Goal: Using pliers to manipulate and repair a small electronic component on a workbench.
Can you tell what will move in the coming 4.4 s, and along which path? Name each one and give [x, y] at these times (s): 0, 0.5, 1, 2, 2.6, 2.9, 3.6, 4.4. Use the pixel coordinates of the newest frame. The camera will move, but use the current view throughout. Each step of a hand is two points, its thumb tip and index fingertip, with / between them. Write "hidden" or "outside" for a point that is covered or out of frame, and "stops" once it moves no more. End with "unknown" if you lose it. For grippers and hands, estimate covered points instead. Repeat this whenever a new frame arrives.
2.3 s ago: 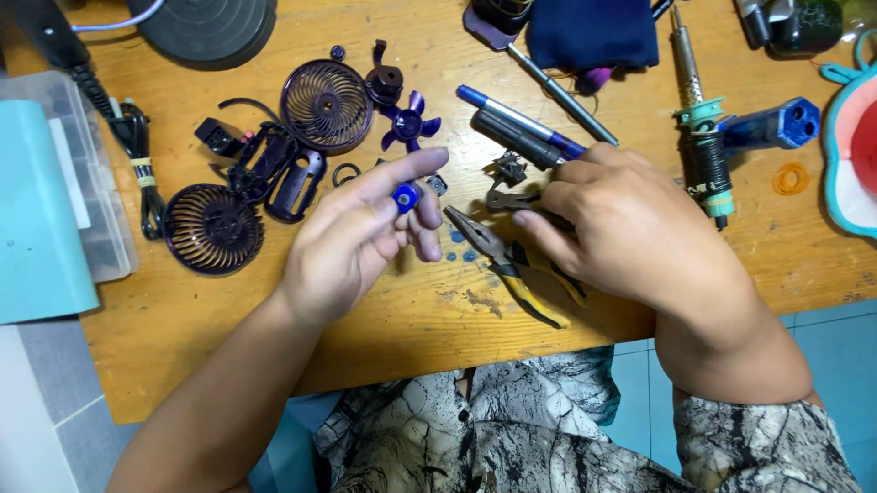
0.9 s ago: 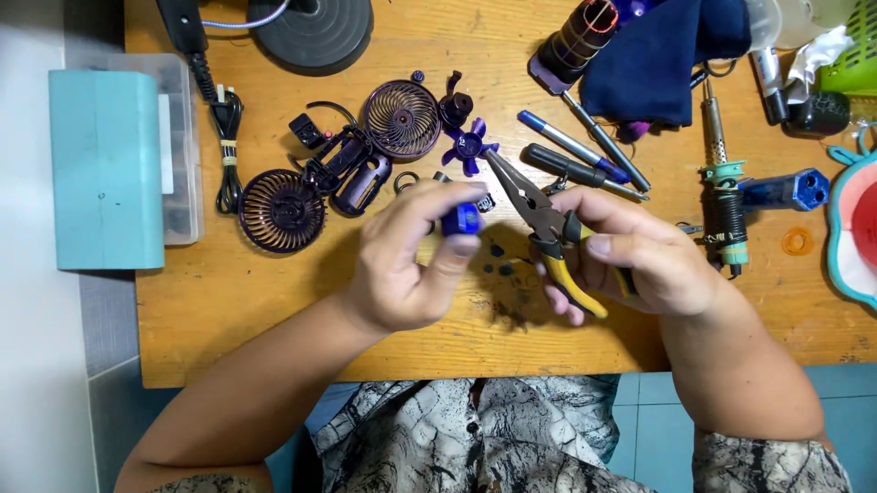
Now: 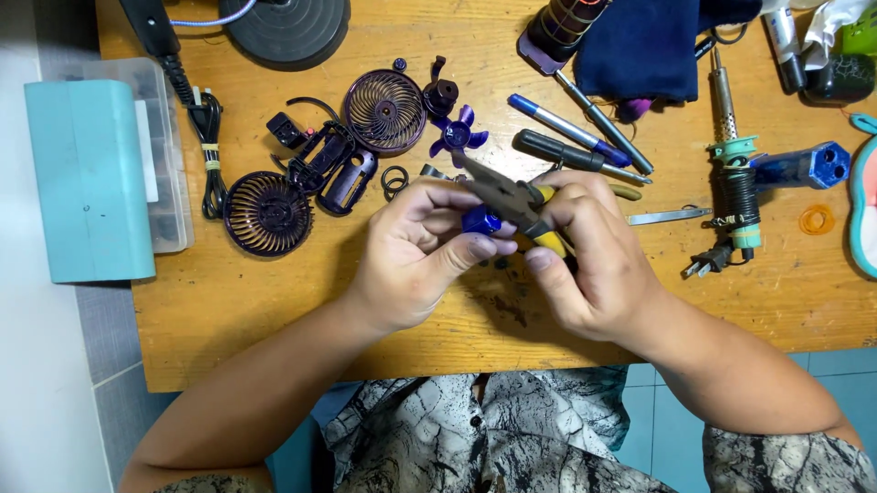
small blue plastic component: [481, 220] [481, 227] [484, 248] [477, 239] [478, 230] [478, 232] [482, 233] [483, 262]
yellow-handled needle-nose pliers: [534, 219] [541, 228] [543, 242] [546, 235] [535, 245] [534, 245] [532, 244] [550, 257]
left hand: [490, 245]/[475, 208] [489, 262]/[477, 213] [473, 266]/[481, 223] [494, 271]/[471, 226] [500, 262]/[466, 226] [498, 266]/[466, 223] [498, 260]/[466, 230] [503, 289]/[482, 234]
right hand: [540, 251]/[545, 229] [535, 276]/[554, 233] [541, 291]/[570, 253] [573, 262]/[551, 260] [550, 269]/[540, 253] [548, 266]/[538, 250] [542, 266]/[539, 245] [546, 293]/[578, 258]

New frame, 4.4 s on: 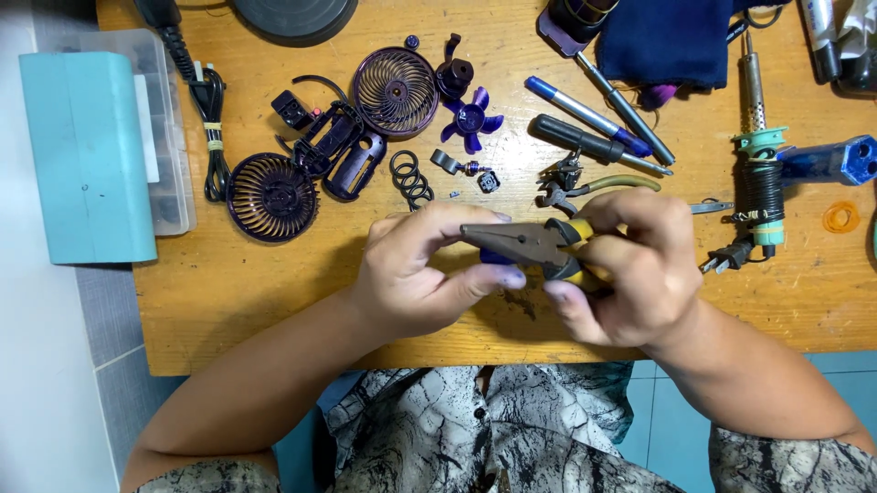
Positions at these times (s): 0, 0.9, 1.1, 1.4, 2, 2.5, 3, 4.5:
small blue plastic component: [496, 255] [499, 237] [499, 239] [497, 243] [493, 238] [492, 217] stops
yellow-handled needle-nose pliers: [565, 251] [560, 258] [560, 260] [562, 262] [558, 243] [544, 230] [541, 219] [545, 215]
left hand: [516, 283]/[495, 225] [503, 271]/[507, 221] [501, 271]/[507, 224] [502, 267]/[510, 228] [512, 258]/[501, 208] [508, 225]/[483, 205] [502, 214]/[482, 186] [500, 219]/[490, 196]
right hand: [560, 288]/[595, 252] [548, 278]/[569, 209] [549, 284]/[567, 211] [553, 286]/[566, 215] [546, 273]/[551, 213] [535, 251]/[529, 197] [535, 241]/[519, 181] [530, 248]/[565, 237]

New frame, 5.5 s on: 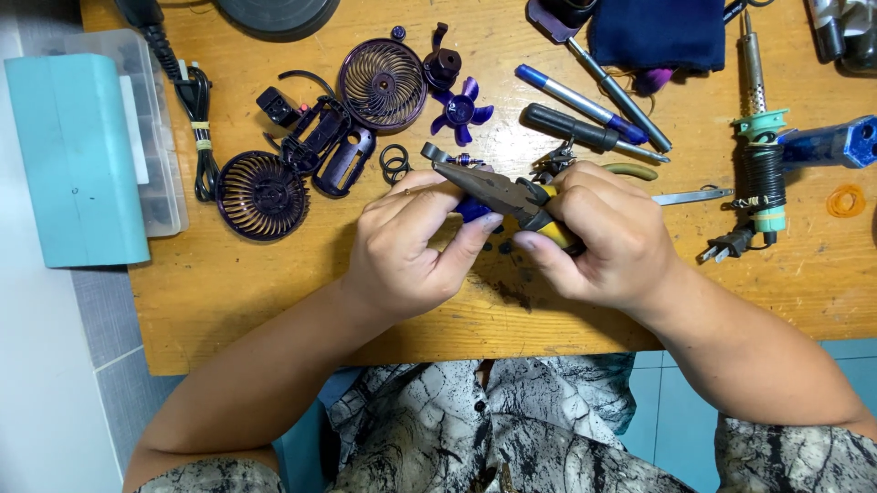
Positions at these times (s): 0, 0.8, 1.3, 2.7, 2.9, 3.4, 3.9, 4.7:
small blue plastic component: [474, 208] [472, 197] [472, 197] [470, 188] [473, 184] [473, 184] [474, 185] [465, 184]
yellow-handled needle-nose pliers: [537, 208] [531, 200] [533, 203] [529, 200] [528, 197] [526, 195] [530, 196] [521, 197]
left hand: [488, 213]/[479, 193] [486, 208]/[481, 187] [488, 214]/[487, 202] [486, 200]/[474, 205] [479, 198]/[484, 206] [477, 197]/[483, 220] [478, 196]/[483, 223] [482, 191]/[458, 183]
right hand: [524, 238]/[561, 228] [523, 223]/[552, 219] [524, 230]/[566, 232] [528, 218]/[564, 229] [527, 211]/[550, 226] [525, 212]/[549, 217] [526, 218]/[562, 222] [516, 210]/[536, 221]

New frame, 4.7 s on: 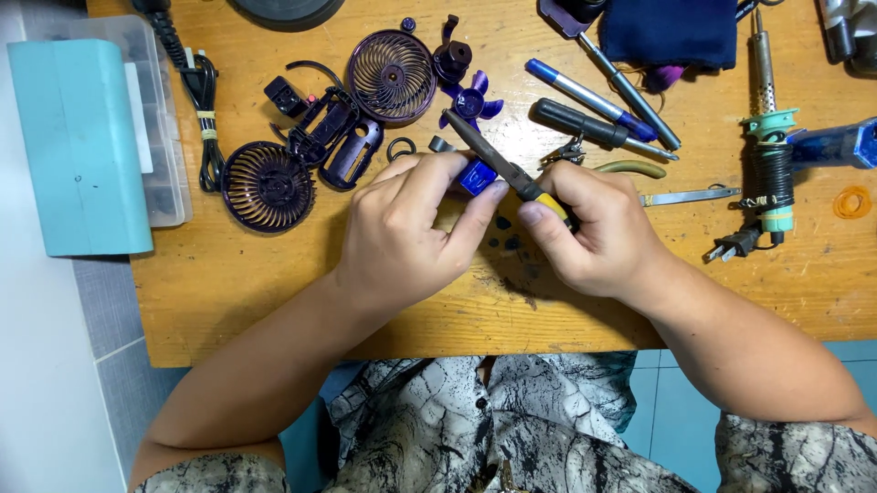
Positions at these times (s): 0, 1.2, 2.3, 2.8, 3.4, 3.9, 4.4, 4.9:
small blue plastic component: [478, 177] [472, 180] [475, 175] [480, 185] [481, 188] [484, 192] stops
yellow-handled needle-nose pliers: [532, 192] [542, 167] [549, 200] [543, 212] stops
left hand: [495, 184]/[471, 176] [495, 187]/[475, 178] [493, 191]/[470, 136] [494, 204]/[464, 160] [498, 209]/[460, 168] [503, 213]/[469, 175] [505, 213]/[468, 178] [503, 215]/[468, 184]
right hand: [527, 205]/[546, 217] [551, 179]/[575, 209] [582, 197]/[546, 253] [561, 222]/[573, 252] [552, 228]/[559, 245] [550, 231]/[558, 246] [545, 233]/[563, 244] [545, 237]/[566, 248]

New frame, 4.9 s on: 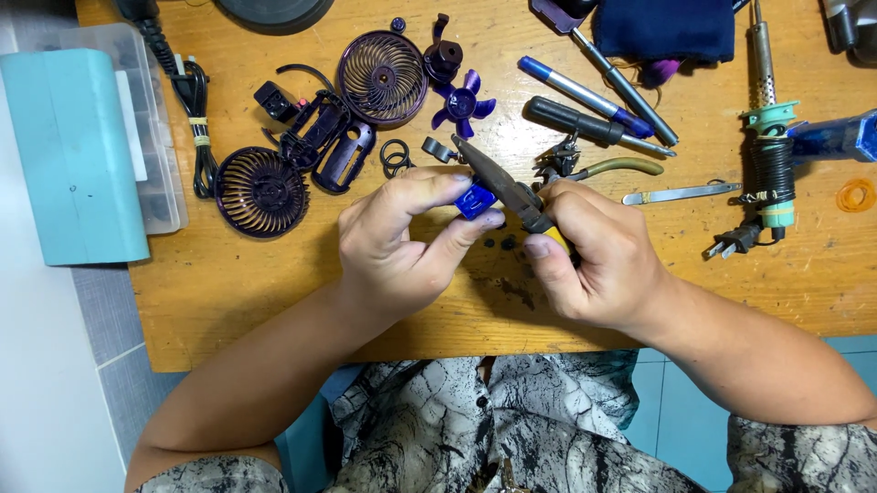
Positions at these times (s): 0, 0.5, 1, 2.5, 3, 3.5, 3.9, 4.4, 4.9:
small blue plastic component: [474, 201] [468, 217] [466, 225] [471, 210] [472, 207] [470, 198] stops
yellow-handled needle-nose pliers: [534, 215] [538, 218] [542, 225] [543, 215] [543, 210] [539, 202] stops
left hand: [495, 217]/[458, 187] [490, 233]/[468, 193] [487, 237]/[466, 196] [476, 225]/[467, 195] [479, 223]/[472, 189] [482, 210]/[479, 177] [483, 205]/[466, 176] [482, 202]/[469, 181] [485, 208]/[475, 188]
right hand: [536, 240]/[560, 249] [532, 256]/[570, 249] [530, 266]/[569, 251] [539, 257]/[559, 243] [539, 254]/[560, 235] [539, 245]/[557, 233] [534, 237]/[558, 232] stops

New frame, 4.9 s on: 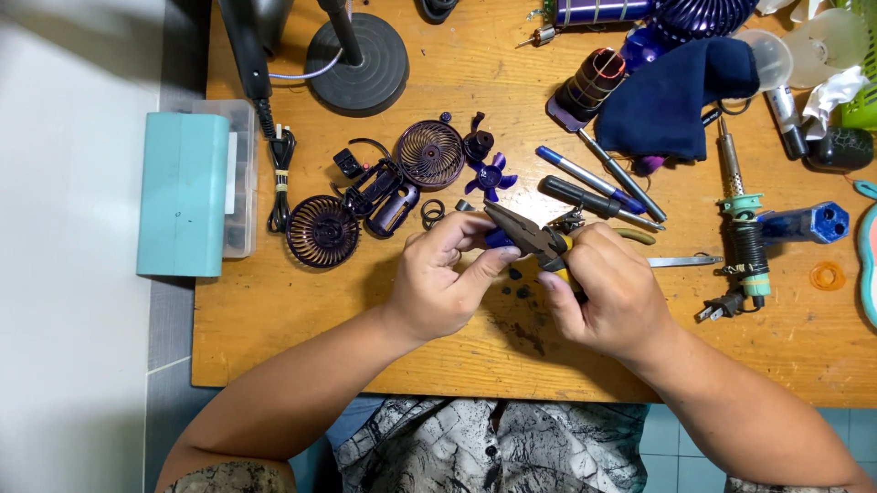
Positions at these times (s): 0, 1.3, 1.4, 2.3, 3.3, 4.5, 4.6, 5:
small blue plastic component: [499, 238] [496, 223] [495, 223] [489, 214] [491, 220] [501, 238] stops
yellow-handled needle-nose pliers: [552, 252] [550, 238] [549, 237] [545, 231] [549, 235] [550, 242] stops
left hand: [512, 249]/[505, 234] [509, 233]/[509, 218] [510, 235]/[510, 220] [501, 223]/[493, 207] [498, 230]/[498, 222] [495, 227]/[519, 236] [493, 225]/[517, 238] [489, 229]/[520, 232]
right hand: [551, 280]/[573, 282] [546, 260]/[568, 264] [547, 264]/[568, 266] [535, 252]/[565, 256] [541, 258]/[577, 266] [546, 269]/[568, 271] stops

